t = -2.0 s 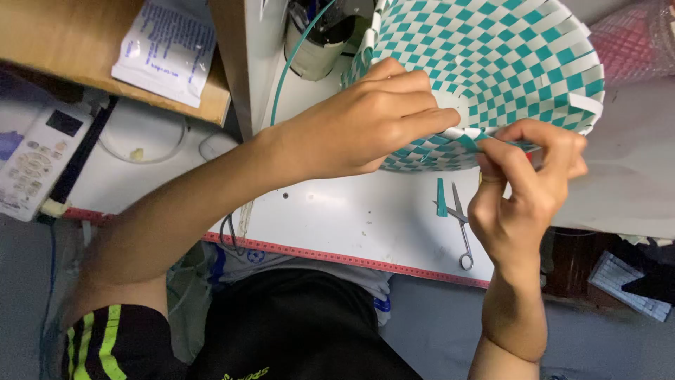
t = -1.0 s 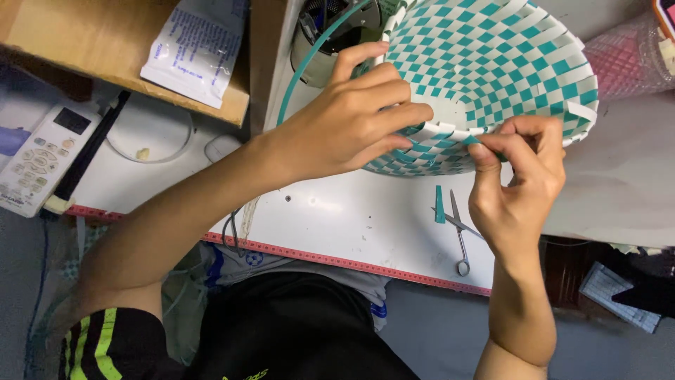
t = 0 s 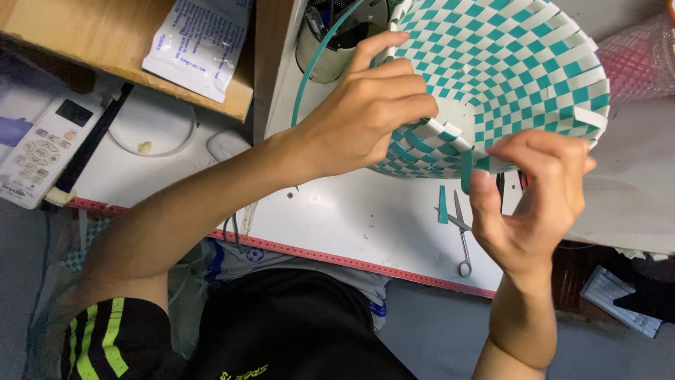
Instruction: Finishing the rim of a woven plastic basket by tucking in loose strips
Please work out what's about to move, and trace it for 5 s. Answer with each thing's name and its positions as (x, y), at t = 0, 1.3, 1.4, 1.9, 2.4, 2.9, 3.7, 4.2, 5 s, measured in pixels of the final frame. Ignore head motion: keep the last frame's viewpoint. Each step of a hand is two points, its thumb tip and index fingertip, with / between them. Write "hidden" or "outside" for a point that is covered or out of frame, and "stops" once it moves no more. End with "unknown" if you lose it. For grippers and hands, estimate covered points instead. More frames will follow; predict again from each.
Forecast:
teal and white woven basket: (490, 80) (495, 86) (494, 87) (495, 87) (492, 87) (504, 94) (501, 88) (508, 96) (520, 100)
teal plastic strip: (468, 169) hidden hidden hidden (507, 200) (503, 188) (504, 158) (508, 165) (508, 195)
left hand: (383, 96)/(415, 121) (412, 120)/(413, 146) (398, 120)/(412, 147) (401, 120)/(413, 147) (415, 120)/(417, 143) (419, 120)/(422, 143) (403, 111)/(450, 131) (466, 139)/(466, 141) (454, 130)/(442, 145)
right hand: (484, 168)/(496, 151) (427, 148)/(463, 169) (429, 146)/(463, 166) (444, 151)/(464, 170) (477, 170)/(477, 145) (506, 195)/(509, 201) (527, 153)/(517, 164) (513, 160)/(515, 164) (468, 174)/(484, 156)

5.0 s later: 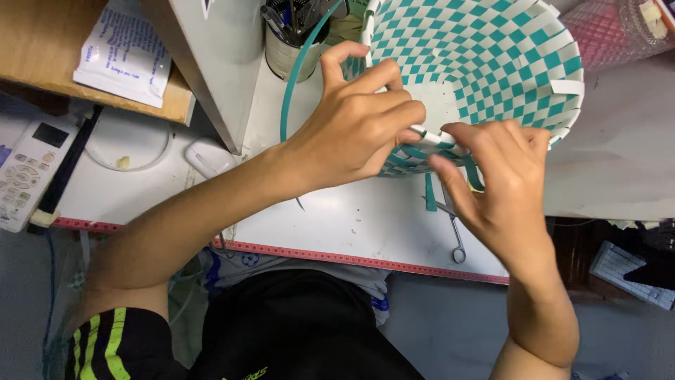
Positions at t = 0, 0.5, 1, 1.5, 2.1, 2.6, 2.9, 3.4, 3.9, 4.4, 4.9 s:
teal and white woven basket: (470, 76) (464, 74) (460, 72) (458, 71) (454, 72) (457, 71) (458, 71) (456, 73) (450, 70) stops
teal plastic strip: (472, 174) hidden hidden hidden hidden (408, 149) (407, 150) hidden hidden hidden (396, 125)
left hand: (411, 113)/(400, 129) (374, 116)/(426, 110) (391, 111)/(406, 117) (390, 105)/(391, 128) (394, 104)/(397, 123) (401, 105)/(383, 127) (386, 97)/(377, 127) (385, 97)/(382, 124) (375, 106)/(387, 128) (372, 98)/(377, 129) (376, 97)/(386, 123)
right hand: (430, 156)/(446, 137) (424, 137)/(439, 160) (415, 137)/(446, 174) (422, 140)/(435, 160) (417, 142)/(437, 164) (425, 144)/(434, 160) (420, 147)/(430, 164) (417, 136)/(423, 141) (415, 132)/(435, 161) (414, 133)/(428, 147) (424, 127)/(421, 135)

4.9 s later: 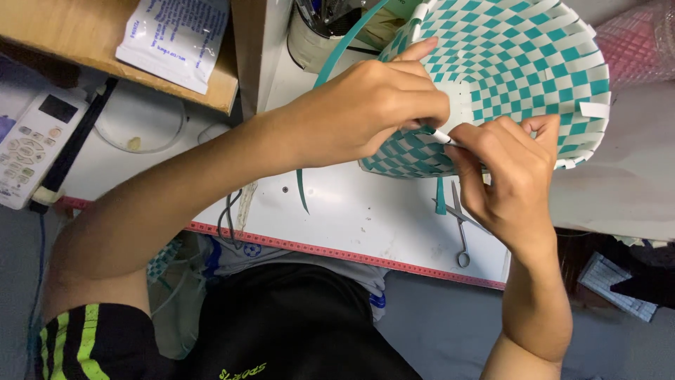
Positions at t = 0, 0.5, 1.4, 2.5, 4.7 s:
teal and white woven basket: (494, 80) (492, 81) (499, 86) (493, 111) (476, 102)
teal plastic strip: (430, 130) (432, 130) (425, 133) (410, 167) (333, 181)
left hand: (415, 100)/(424, 128) (418, 122)/(416, 131) (425, 112)/(413, 134) (399, 153)/(361, 169) (262, 193)/(271, 197)
right hand: (457, 134)/(454, 143) (459, 131)/(455, 141) (455, 151)/(466, 158) (453, 171)/(476, 186) unknown

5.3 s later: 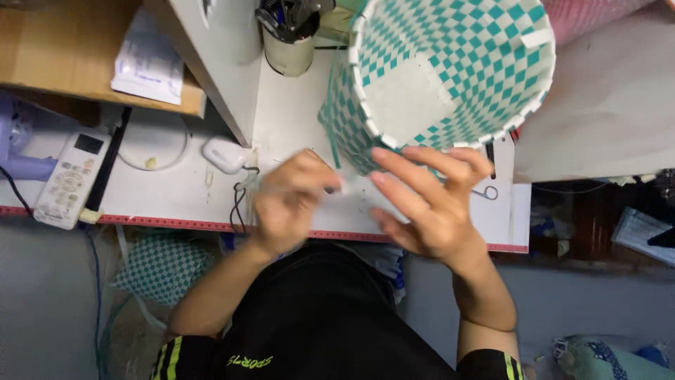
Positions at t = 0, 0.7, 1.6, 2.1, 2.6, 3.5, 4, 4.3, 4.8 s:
teal and white woven basket: (438, 72) (473, 102) (458, 104) (451, 99) (448, 97) (452, 94) (458, 96) (458, 95) (466, 94)
teal plastic strip: (370, 224) (446, 317) (479, 176) (459, 173) (416, 192) (395, 153) (449, 150) (450, 142) (431, 148)
left hand: (319, 187)/(339, 183) (427, 130)/(437, 152) (441, 164)/(461, 152) (423, 143)/(442, 153) (393, 115)/(417, 125) (385, 122)/(412, 128) (401, 127)/(413, 134) (411, 126)/(412, 132) (380, 130)/(411, 145)
right hand: (382, 217)/(376, 180) (469, 294)/(464, 277) (472, 196)/(475, 192) (447, 196)/(441, 193) (381, 240)/(376, 251) (350, 229)/(352, 218) (443, 173)/(447, 172) (447, 162)/(452, 164) (466, 156)/(451, 167)

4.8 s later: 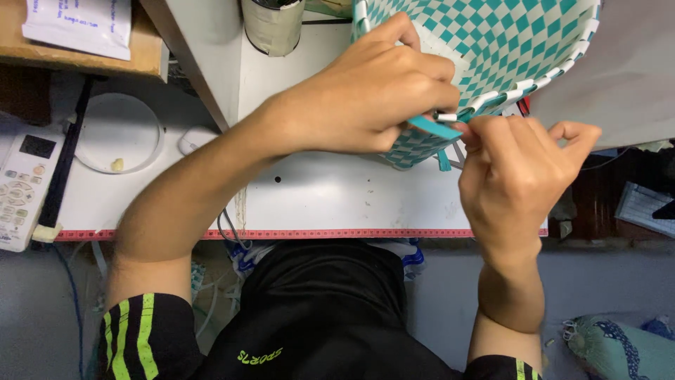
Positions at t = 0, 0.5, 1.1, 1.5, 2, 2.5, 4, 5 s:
teal and white woven basket: (472, 61) (466, 57) (466, 54) (475, 58) (485, 60) (487, 62) (470, 66) (484, 67)
teal plastic strip: (437, 128) (483, 127) (479, 149) (469, 168) (461, 164) (459, 160) (378, 104) (319, 42)
left hand: (382, 103)/(421, 117) (380, 94)/(412, 108) (399, 95)/(438, 96) (415, 126)/(398, 115) (436, 99)/(406, 103) (420, 110)/(421, 117) (386, 147)/(369, 150) (412, 83)/(424, 111)
right hand: (490, 126)/(472, 141) (454, 119)/(491, 116) (432, 155)/(489, 126) (479, 152)/(483, 97) (480, 133)/(480, 106) (479, 129)/(488, 117) (453, 119)/(469, 96) (461, 101)/(464, 130)

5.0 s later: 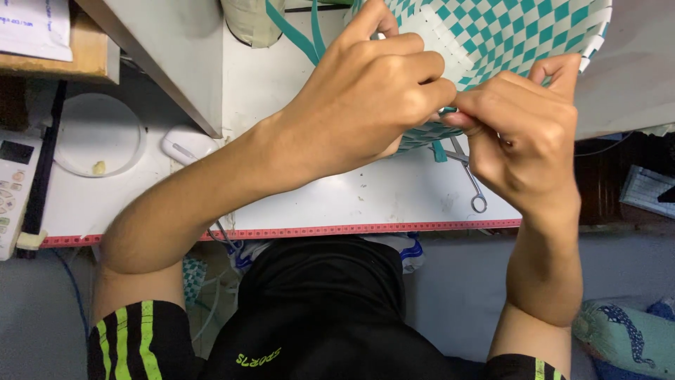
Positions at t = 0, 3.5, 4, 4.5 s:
teal and white woven basket: (475, 55) (460, 54) (435, 76) (437, 66)
left hand: (398, 75)/(412, 105) (349, 101)/(350, 127) unknown
right hand: (452, 92)/(455, 123) outside (530, 130)/(550, 59) (508, 115)/(530, 61)

